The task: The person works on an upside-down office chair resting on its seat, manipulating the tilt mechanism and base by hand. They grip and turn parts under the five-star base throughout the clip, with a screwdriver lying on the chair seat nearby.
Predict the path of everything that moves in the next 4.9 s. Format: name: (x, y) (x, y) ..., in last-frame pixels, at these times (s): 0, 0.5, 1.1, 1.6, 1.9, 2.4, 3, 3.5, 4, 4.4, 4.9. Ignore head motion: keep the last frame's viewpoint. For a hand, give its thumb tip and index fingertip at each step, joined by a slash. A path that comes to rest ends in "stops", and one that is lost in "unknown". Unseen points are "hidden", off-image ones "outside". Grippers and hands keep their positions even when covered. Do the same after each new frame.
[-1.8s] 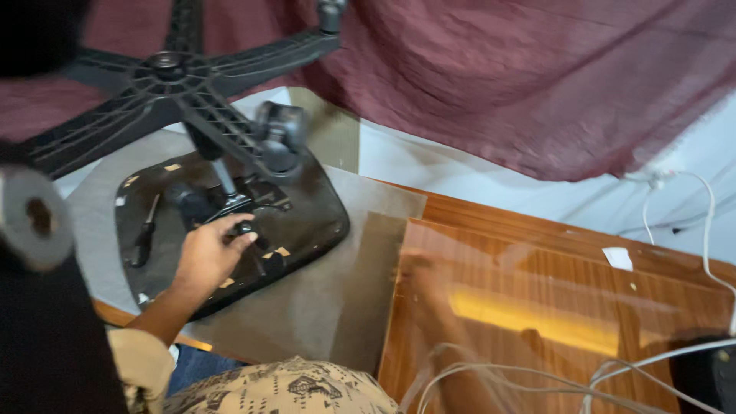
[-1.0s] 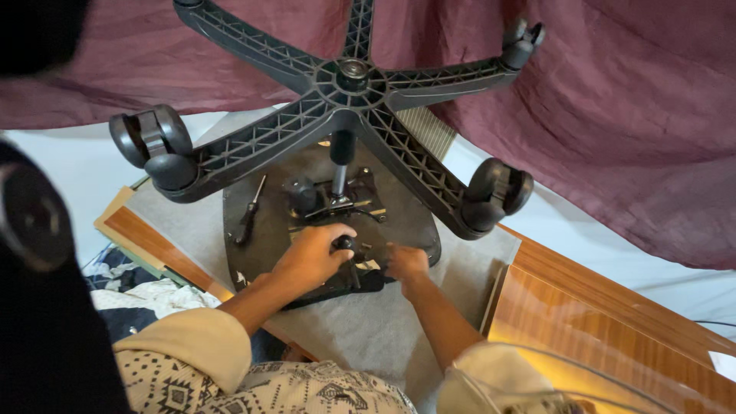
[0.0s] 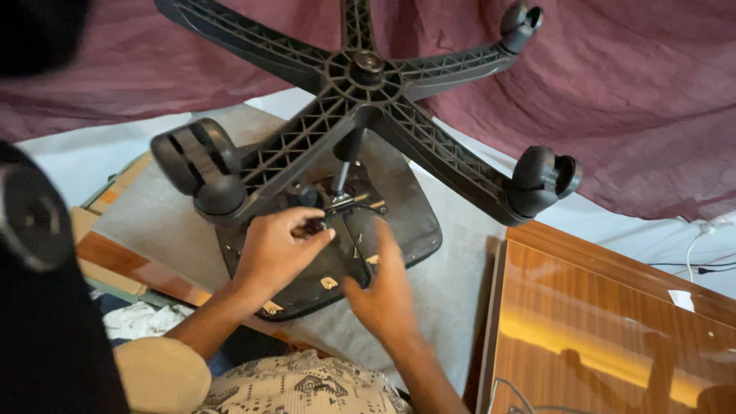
black-handled screwdriver: (314, 227) (384, 225) (408, 224) (406, 215) (404, 204) (400, 201) (373, 172) (353, 184) (324, 184) (317, 191) (317, 188)
small metal screw: hidden (345, 252) (351, 246) (335, 244) (293, 222) (303, 225) (305, 219) (299, 219) (295, 212) stops
left hand: (329, 234)/(319, 216) (322, 242)/(322, 237) (360, 250)/(360, 246) (341, 230)/(340, 230) (293, 217)/(293, 217) (303, 217)/(305, 220) (306, 211)/(308, 209) (303, 209)/(305, 214) (298, 208)/(304, 205) (292, 200)/(300, 205) (292, 202)/(300, 207)
right hand: (347, 279)/(379, 221) (363, 215)/(381, 202) (395, 213)/(409, 214) (392, 208)/(410, 208) (390, 196)/(408, 200) (386, 194)/(404, 197) (357, 165)/(373, 164) (336, 177)/(352, 175) (309, 182)/(324, 176) (302, 189)/(319, 184) (301, 185)/(319, 184)

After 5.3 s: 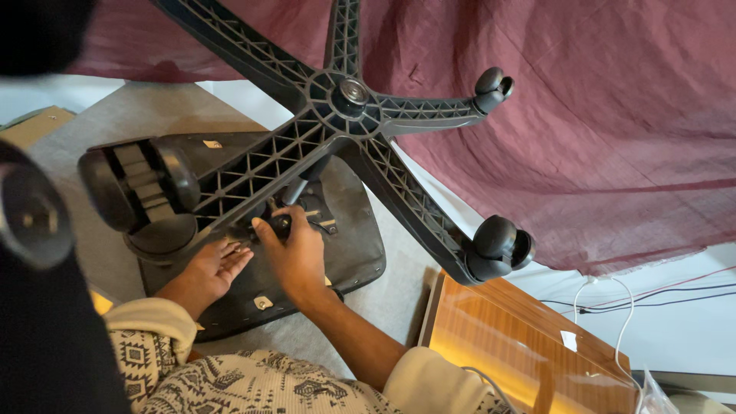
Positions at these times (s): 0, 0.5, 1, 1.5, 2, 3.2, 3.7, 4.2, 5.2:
black-handled screwdriver: (276, 227) (270, 230) (269, 233) (258, 233) (249, 222) (253, 220) (261, 218) (261, 214) (236, 222)
left hand: (230, 227)/(244, 235) (224, 222)/(242, 235) (222, 223)/(237, 231) (250, 248)/(243, 251) (242, 242)/(234, 249) (245, 240)/(236, 241) (245, 241)/(236, 242) (242, 237)/(236, 236) (242, 237)/(237, 244)
right hand: (256, 223)/(276, 221) (253, 225)/(273, 222) (252, 229)/(270, 226) (239, 230)/(269, 223) (239, 219)/(252, 204) (256, 225)/(258, 206) (242, 216)/(265, 206) (248, 212)/(262, 205) (228, 220)/(239, 212)

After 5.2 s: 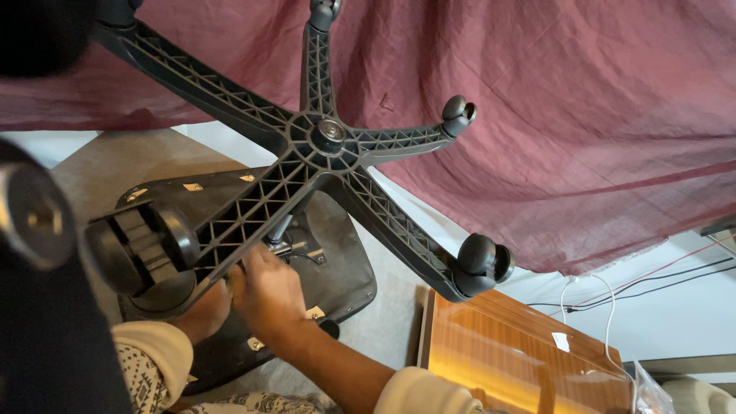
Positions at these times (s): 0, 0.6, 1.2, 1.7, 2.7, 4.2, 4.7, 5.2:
black-handled screwdriver: (239, 267) (242, 268) (234, 274) (232, 275) (238, 285) (254, 284) (256, 283) (249, 284)
left hand: (239, 279)/(234, 286) (243, 280)/(236, 282) (246, 278)/(238, 278) (248, 274)/(240, 273) (244, 306)/(230, 278) (263, 293)/(257, 271) (260, 291)/(251, 272) (253, 289)/(252, 273)
right hand: (231, 266)/(241, 257) (247, 259)/(249, 255) (242, 265)/(241, 261) (236, 264)/(240, 260) (249, 271)/(251, 259) (244, 287)/(260, 279) (247, 293)/(255, 276) (238, 290)/(248, 272)

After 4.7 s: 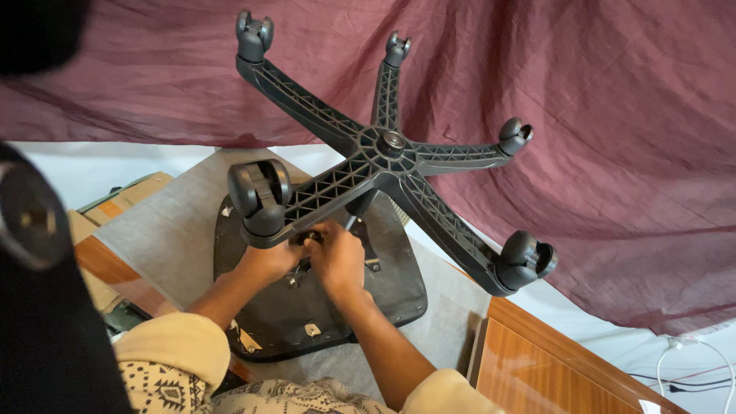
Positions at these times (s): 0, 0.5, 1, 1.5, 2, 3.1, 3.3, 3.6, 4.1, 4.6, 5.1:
left hand: (315, 248)/(311, 232) (310, 246)/(311, 233) (309, 245)/(305, 238) (312, 247)/(310, 236) (306, 246)/(304, 237) (303, 250)/(301, 242) (302, 252)/(301, 241) (307, 255)/(306, 241) (310, 252)/(315, 241) (302, 252)/(307, 241) (292, 249)/(296, 240)
right hand: (305, 240)/(313, 229) (299, 237)/(308, 227) (297, 231)/(306, 226) (299, 231)/(313, 229) (296, 236)/(312, 233) (300, 230)/(305, 224) (299, 230)/(305, 223) (299, 233)/(312, 234) (298, 239)/(308, 232) (294, 232)/(300, 227) (289, 234)/(299, 230)

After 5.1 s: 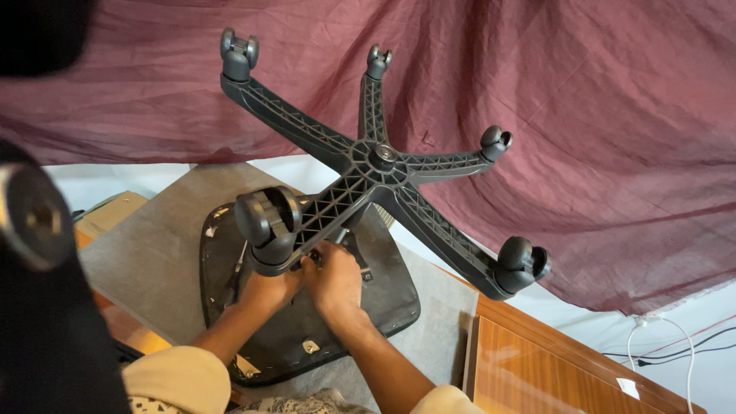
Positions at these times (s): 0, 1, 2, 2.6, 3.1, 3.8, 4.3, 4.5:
black-handled screwdriver: (313, 258) (313, 260) (310, 277) (314, 264) (307, 266) (310, 257) (314, 257) (319, 255)
left hand: (304, 271)/(306, 261) (314, 269)/(305, 258) (310, 284)/(308, 261) (307, 281)/(308, 261) (303, 274)/(302, 255) (301, 265)/(298, 263) (297, 269)/(293, 270) (307, 266)/(306, 261)
right hand: (304, 258)/(312, 252) (306, 259)/(321, 253) (307, 264)/(322, 270) (308, 264)/(322, 262) (302, 264)/(322, 262) (302, 255)/(315, 250) (308, 253)/(322, 248) (315, 249)/(323, 248)

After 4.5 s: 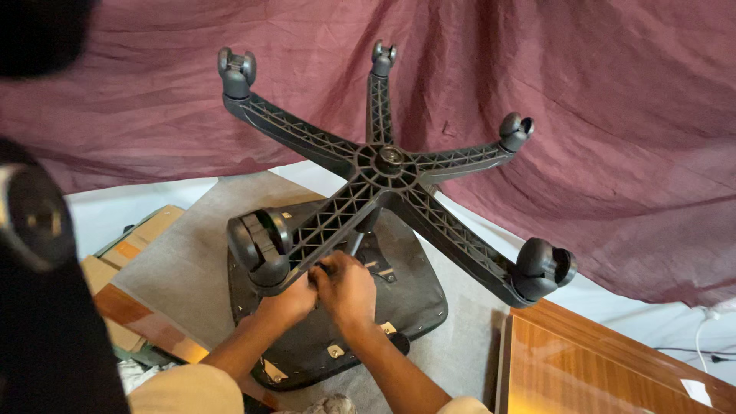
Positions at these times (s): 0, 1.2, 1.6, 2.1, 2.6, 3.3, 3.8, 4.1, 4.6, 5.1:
black-handled screwdriver: (322, 270) (304, 272) (311, 271) (314, 269) (319, 271) (320, 269) (321, 270) (317, 274) (327, 271) (326, 273)
left hand: (314, 281)/(313, 275) (299, 279)/(300, 276) (315, 261)/(314, 261) (309, 270)/(310, 267) (316, 282)/(312, 276) (314, 280)/(314, 265) (319, 276)/(316, 267) (324, 278)/(319, 267) (320, 278)/(323, 256) (323, 285)/(318, 264)
right hand: (313, 267)/(322, 265) (299, 272)/(312, 266) (309, 265)/(325, 259) (308, 268)/(317, 262) (313, 278)/(319, 266) (315, 274)/(318, 264) (317, 274)/(316, 260) (316, 274)/(328, 271) (321, 274)/(331, 270) (322, 279)/(331, 270)

